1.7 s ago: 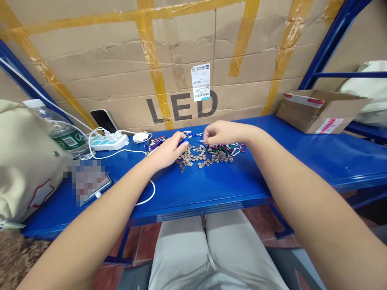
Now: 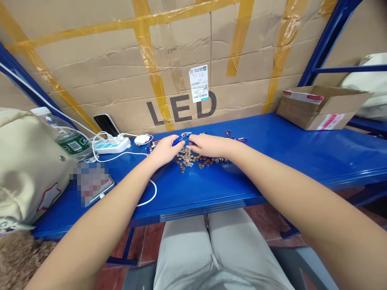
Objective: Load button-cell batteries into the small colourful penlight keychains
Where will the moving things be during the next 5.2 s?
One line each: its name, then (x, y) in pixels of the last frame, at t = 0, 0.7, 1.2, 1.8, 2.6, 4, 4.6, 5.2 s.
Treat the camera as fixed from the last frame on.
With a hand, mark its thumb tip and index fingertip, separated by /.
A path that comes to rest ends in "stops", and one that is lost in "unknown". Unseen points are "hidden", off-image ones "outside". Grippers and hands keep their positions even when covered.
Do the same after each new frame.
blue penlight keychain: (178, 140) (183, 140) (180, 137) (191, 135) stops
left hand: (185, 142)/(181, 147) (191, 145)/(185, 150) (183, 138)/(174, 147) (180, 135)/(179, 136) (173, 149)/(169, 151) (184, 150)/(183, 146) (182, 154)/(181, 151) (182, 154)/(181, 151)
right hand: (188, 147)/(193, 149) (189, 139)/(192, 138) (188, 138)/(189, 135) (197, 129)/(200, 135) (204, 144)/(202, 145) (203, 159)/(202, 159) (186, 147)/(186, 144) (185, 147)/(183, 142)

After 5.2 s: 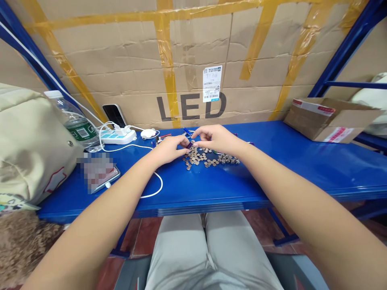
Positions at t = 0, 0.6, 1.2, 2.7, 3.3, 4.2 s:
right hand: (195, 144)/(192, 139) (201, 149)/(200, 148) (202, 149)/(202, 151) (208, 146)/(207, 146) (200, 143)/(200, 143) (214, 147)/(209, 148)

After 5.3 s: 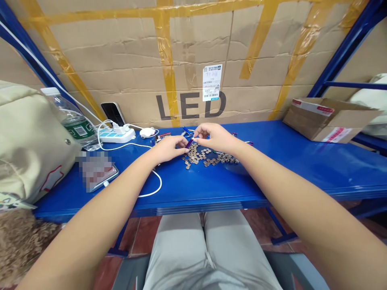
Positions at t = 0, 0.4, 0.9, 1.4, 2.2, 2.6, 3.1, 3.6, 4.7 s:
purple penlight keychain: (189, 143) (189, 142) (189, 144) (190, 142) (191, 136) (194, 134) stops
small penlight end cap: hidden hidden (218, 150) (196, 135) (200, 132) (200, 134) hidden hidden (205, 133)
left hand: (189, 151)/(187, 148) (189, 150)/(187, 148) (188, 150)/(186, 148) (190, 150)/(188, 149) (190, 141)/(192, 139) (188, 136)/(191, 135) (190, 140)/(192, 138) (192, 139)/(194, 137) (193, 139)/(194, 134)
right hand: (196, 140)/(196, 138) (203, 132)/(201, 133) (219, 150)/(216, 150) (196, 136)/(197, 137) (200, 129)/(205, 134) (200, 134)/(205, 137) (199, 130)/(206, 142) (197, 124)/(209, 140) (206, 134)/(213, 137)

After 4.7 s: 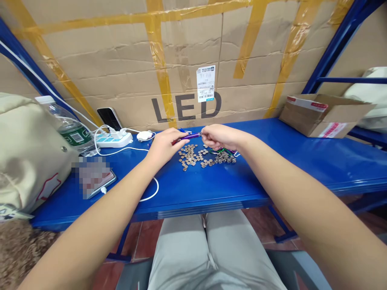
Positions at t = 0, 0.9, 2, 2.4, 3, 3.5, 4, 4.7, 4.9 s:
small penlight end cap: hidden hidden hidden hidden hidden hidden hidden (217, 154) (209, 145)
right hand: (201, 135)/(208, 138) (202, 134)/(203, 141) (194, 123)/(204, 141) (193, 129)/(203, 141) (200, 133)/(207, 142) (200, 137)/(209, 136) (205, 133)/(211, 141) (222, 156)/(221, 155) (214, 147)/(212, 147)

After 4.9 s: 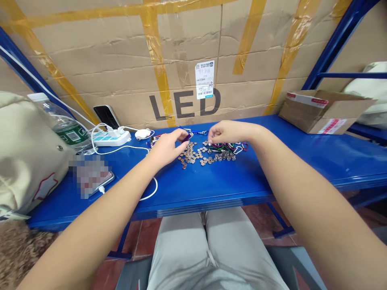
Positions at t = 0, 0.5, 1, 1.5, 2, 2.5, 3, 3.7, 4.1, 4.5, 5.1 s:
purple penlight keychain: (186, 138) (187, 135) (186, 135) (190, 136) (187, 137) (186, 136) (191, 133) (175, 131) (177, 132) (178, 129) (177, 137)
purple carabiner clip: hidden hidden hidden hidden hidden hidden hidden hidden (231, 130) (195, 128) (189, 137)
small penlight end cap: (209, 143) (194, 129) (194, 131) (197, 134) hidden hidden hidden hidden hidden hidden hidden
left hand: (188, 143)/(188, 139) (188, 141)/(189, 137) (187, 139)/(189, 134) (187, 140)/(190, 136) (186, 140)/(187, 137) (188, 140)/(187, 135) (187, 137)/(187, 134) (179, 133)/(180, 130) (179, 135)/(180, 131) (183, 130)/(182, 135) (187, 137)/(183, 142)
right hand: (213, 144)/(212, 145) (194, 128)/(196, 130) (194, 129)/(198, 132) (198, 134)/(202, 136) (193, 130)/(200, 137) (191, 127)/(196, 137) (193, 127)/(197, 139) (233, 133)/(239, 137) (231, 132)/(235, 133) (193, 133)/(203, 140) (189, 144)/(192, 144)

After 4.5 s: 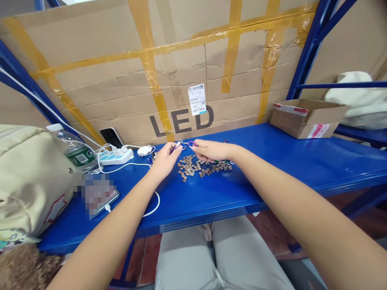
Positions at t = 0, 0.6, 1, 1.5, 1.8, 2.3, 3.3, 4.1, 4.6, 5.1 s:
purple penlight keychain: (176, 147) (176, 154) (179, 156) (178, 150) (180, 156) (187, 151) stops
purple carabiner clip: (191, 144) (187, 152) (188, 146) (186, 146) (189, 158) hidden hidden hidden hidden hidden
green penlight keychain: hidden hidden hidden hidden hidden (168, 165) (177, 155) (181, 156) (179, 158) (181, 159)
left hand: (180, 147)/(180, 151) (185, 152)/(182, 157) (187, 156)/(182, 161) (182, 151)/(178, 153) (188, 157)/(187, 157) (174, 167)/(167, 167) (180, 159)/(178, 155) (184, 160)/(182, 159) (181, 161)/(181, 159) (182, 163)/(182, 161)
right hand: (190, 148)/(199, 154) (188, 159)/(191, 158) (190, 148)/(192, 149) (190, 148)/(193, 152) (189, 154)/(189, 155) (194, 148)/(191, 147) (192, 154)/(192, 156) (183, 152)/(181, 155) (194, 155)/(188, 154) (194, 156)/(189, 156)

